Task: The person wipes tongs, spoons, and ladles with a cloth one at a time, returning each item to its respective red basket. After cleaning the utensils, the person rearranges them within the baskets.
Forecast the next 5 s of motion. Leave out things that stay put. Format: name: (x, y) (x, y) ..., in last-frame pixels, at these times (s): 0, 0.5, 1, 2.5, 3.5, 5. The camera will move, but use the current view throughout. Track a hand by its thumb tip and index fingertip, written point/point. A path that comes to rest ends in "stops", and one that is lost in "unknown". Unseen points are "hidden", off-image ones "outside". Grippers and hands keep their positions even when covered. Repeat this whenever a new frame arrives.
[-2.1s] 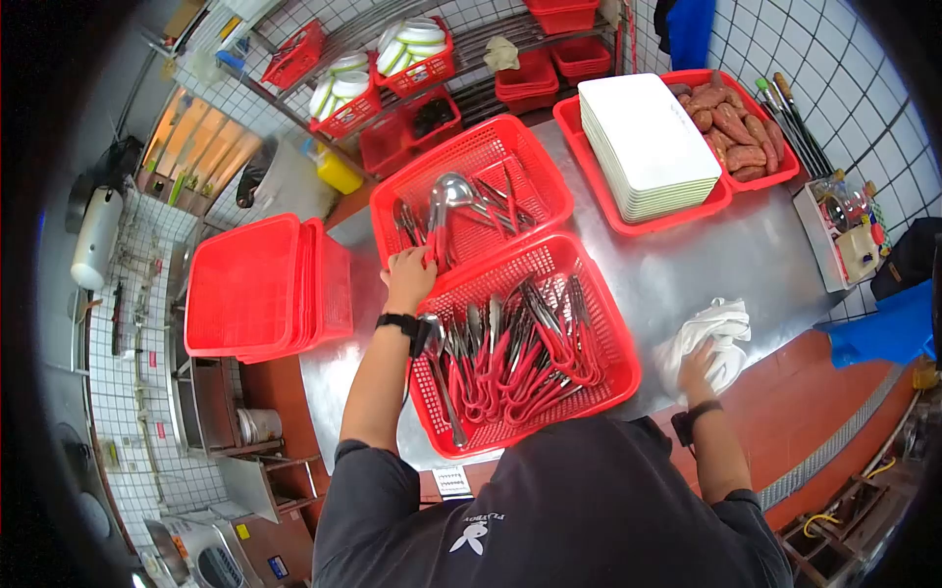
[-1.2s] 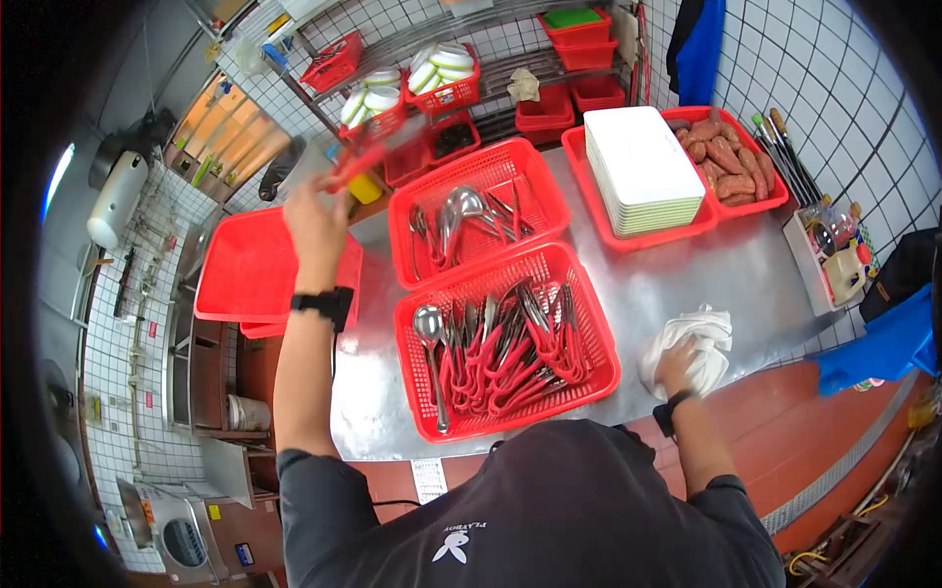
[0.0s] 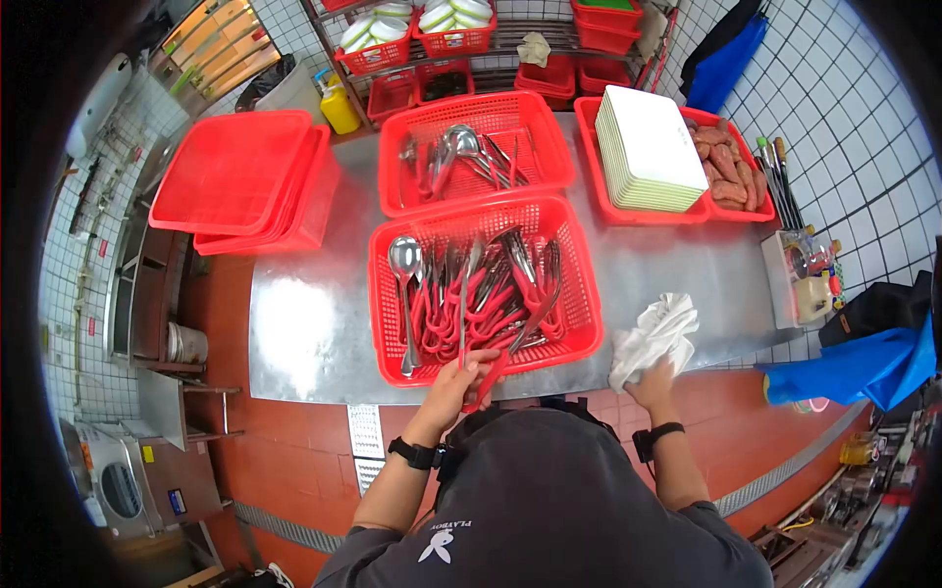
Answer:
white cloth: (655, 337) (662, 321) (569, 356) (700, 326) (653, 332) (658, 320)
red-handled steel tongs: (497, 326) (526, 306) (577, 352) (592, 328) (528, 259) (524, 269)
left hand: (476, 360)/(494, 352) (514, 360)/(522, 330) (550, 398)/(549, 359) (574, 367)/(555, 338) (546, 278)/(514, 255) (512, 253)/(490, 234)
right hand: (629, 387)/(644, 360) (696, 328)/(673, 297) (551, 344)/(540, 317) (706, 312)/(690, 304) (657, 339)/(662, 338) (660, 328)/(667, 328)

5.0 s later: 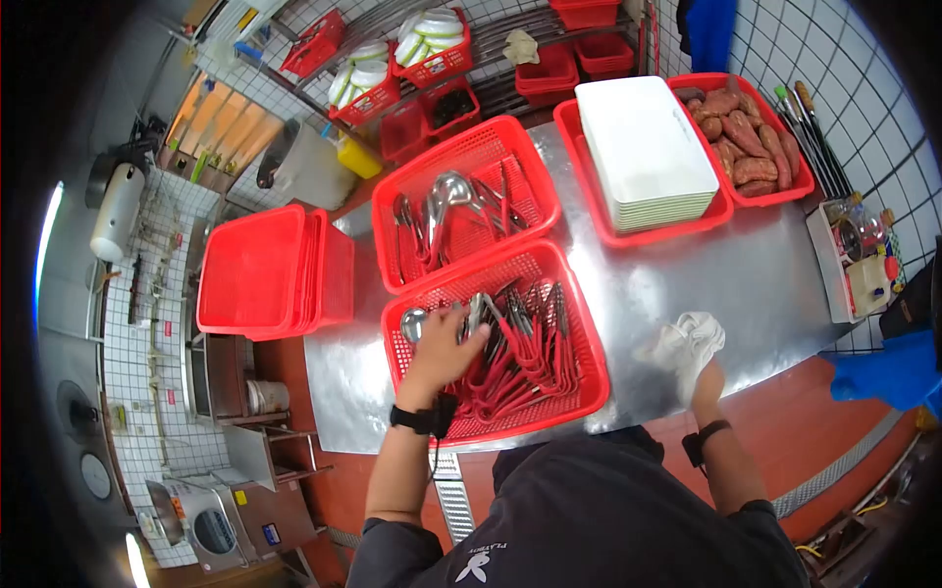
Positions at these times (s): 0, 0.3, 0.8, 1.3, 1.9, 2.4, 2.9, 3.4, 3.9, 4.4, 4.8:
white cloth: (686, 347) (682, 347) (676, 348) (672, 350) (673, 357) (649, 326) (569, 374) (581, 356) (570, 407) (714, 318) (680, 342)
red-handled steel tongs: (505, 198) (505, 198) (505, 202) (502, 209) (373, 325) (450, 348) (509, 349) (577, 379) (557, 356) (511, 389) (491, 367)
left hand: (487, 333)/(469, 312) (463, 267)/(455, 255) (502, 232)/(497, 240) (500, 233)/(492, 237) (405, 362)/(384, 345) (474, 418)/(457, 387) (509, 446)/(515, 406) (526, 460)/(534, 412) (525, 435)/(512, 387) (506, 451)/(487, 411) (483, 403)/(466, 374)
right hand: (687, 357)/(697, 354) (683, 382)/(692, 367) (662, 376)/(693, 363) (657, 376)/(693, 361) (661, 399)/(669, 365) (663, 318)/(655, 298) (560, 395)/(540, 376) (574, 349)/(571, 349) (560, 383)/(558, 383) (711, 305)/(719, 288) (657, 369)/(669, 364)

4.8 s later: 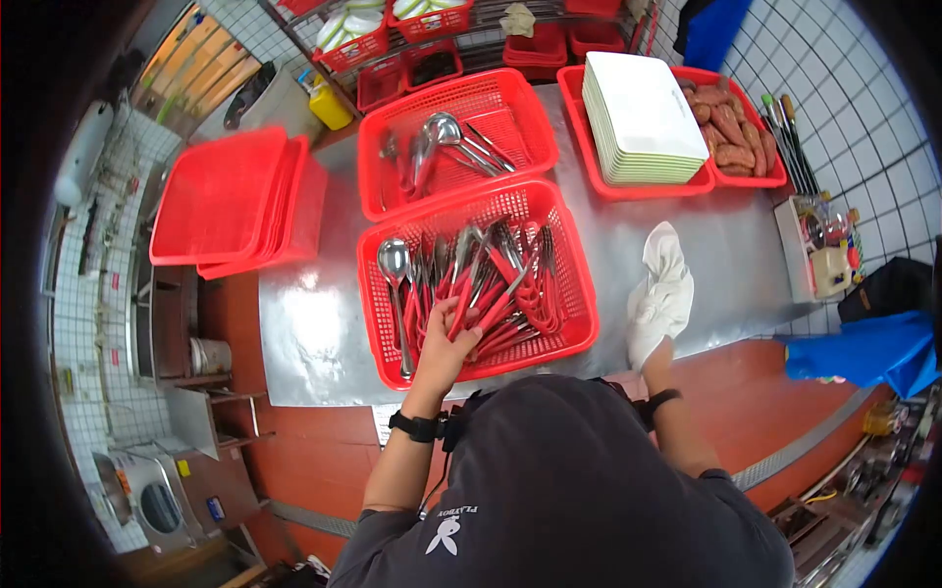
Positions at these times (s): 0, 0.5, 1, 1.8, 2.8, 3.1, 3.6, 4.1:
red-handled steel tongs: (483, 297) (520, 261) (522, 265) hidden hidden hidden hidden hidden
left hand: (480, 329)/(459, 300) (537, 292)/(527, 255) (538, 311)/(526, 274) (517, 344)/(513, 318) (472, 326)/(442, 290) stops

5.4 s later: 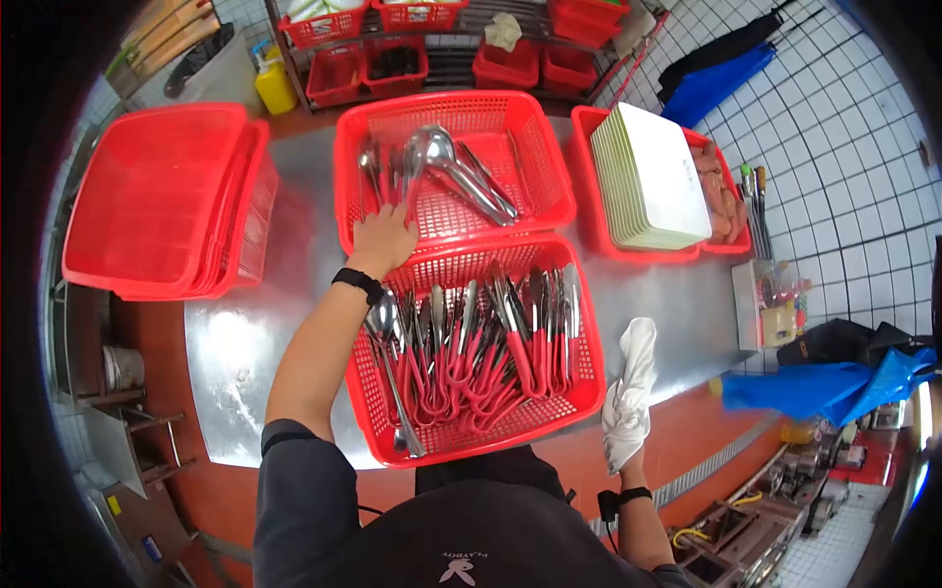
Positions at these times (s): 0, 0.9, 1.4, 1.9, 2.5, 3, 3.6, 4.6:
white cloth: (630, 397) (628, 379) (629, 372) (656, 368) (707, 347) (610, 426) (637, 380) (639, 364)
red-handled tongs with broad steel tips: (408, 184) (404, 186) (390, 190) (449, 390) (570, 406) (563, 387) (404, 371) (580, 316)
left hand: (410, 225)/(400, 205) (411, 225)/(400, 214) (397, 173)/(387, 170) (474, 388)/(460, 353) (536, 444)/(533, 423) (549, 460)/(544, 421) (447, 436)/(414, 412) (475, 269)/(471, 249)
right hand: (631, 403)/(632, 384) (586, 405)/(588, 397) (607, 398)/(610, 394) (648, 362)/(639, 328) (695, 347)/(693, 341) (573, 437)/(577, 428) (628, 380)/(626, 360) (642, 363)/(644, 343)

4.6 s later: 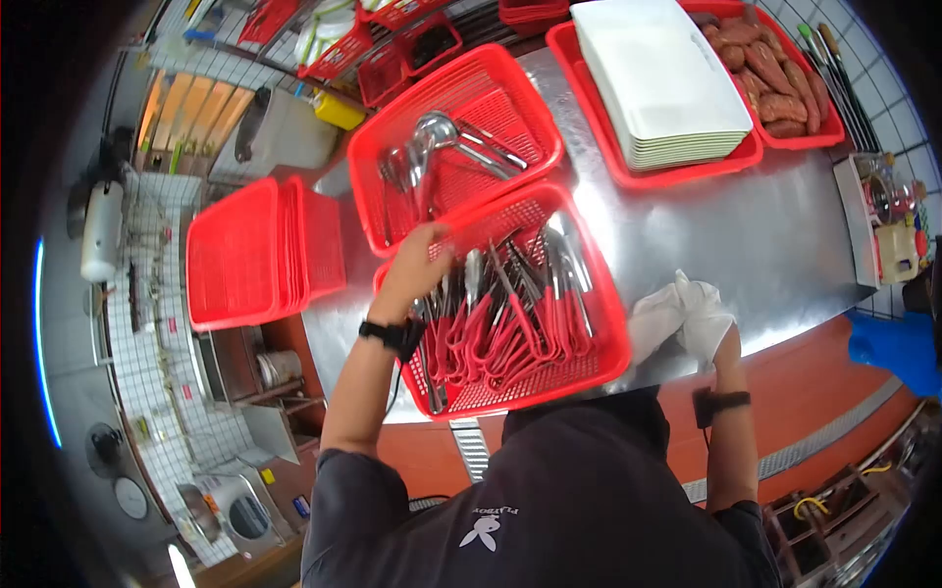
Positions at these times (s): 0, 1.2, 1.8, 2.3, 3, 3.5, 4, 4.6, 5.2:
white cloth: (681, 318) (691, 315) (706, 393) (487, 451) (565, 397) (574, 434) (557, 426) (707, 331) (691, 345)
red-handled scalloped steel tongs: (419, 179) (419, 180) (345, 308) (508, 377) (495, 375) (536, 382) (551, 373) (486, 335) (476, 298)
left hand: (449, 248)/(446, 229) (422, 217)/(412, 217) (381, 374)/(375, 372) (483, 447)/(473, 420) (468, 453)/(461, 421) (485, 453)/(490, 439) (518, 454)/(523, 431) (472, 417)/(461, 396) (515, 420)/(483, 367)
right hand: (685, 316)/(688, 289) (696, 307)/(702, 288) (699, 379)/(711, 361) (465, 431)/(453, 412) (541, 382)/(541, 377) (552, 431)/(535, 403) (536, 380)/(532, 384) (708, 337)/(716, 328) (672, 353)/(683, 341)

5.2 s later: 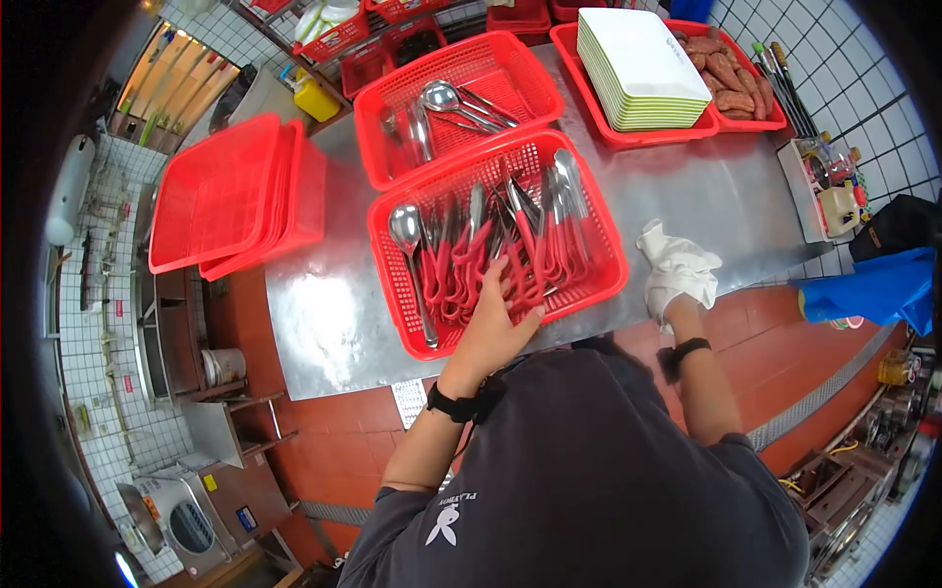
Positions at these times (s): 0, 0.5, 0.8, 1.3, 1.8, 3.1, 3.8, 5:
white cloth: (677, 269) (679, 268) (682, 258) (679, 246) (675, 249) (692, 244) (731, 270) (642, 280)
long steel and red-handled tongs bunch: (419, 132) (419, 132) (419, 132) (420, 127) (413, 129) (338, 221) (391, 243) (507, 269)
left hand: (543, 307)/(506, 258) (545, 294)/(532, 256) (506, 230)/(497, 199) (444, 152)/(430, 153) (444, 160)/(435, 159) (370, 285)/(331, 262) (425, 324)/(407, 286) (484, 369)/(486, 336)
right hand: (662, 275)/(668, 269) (664, 272)/(668, 261) (671, 261)/(675, 252) (665, 258)/(666, 251) (662, 266)/(662, 260) (674, 253)/(683, 230) (723, 252)/(715, 226) (633, 260)/(612, 249)

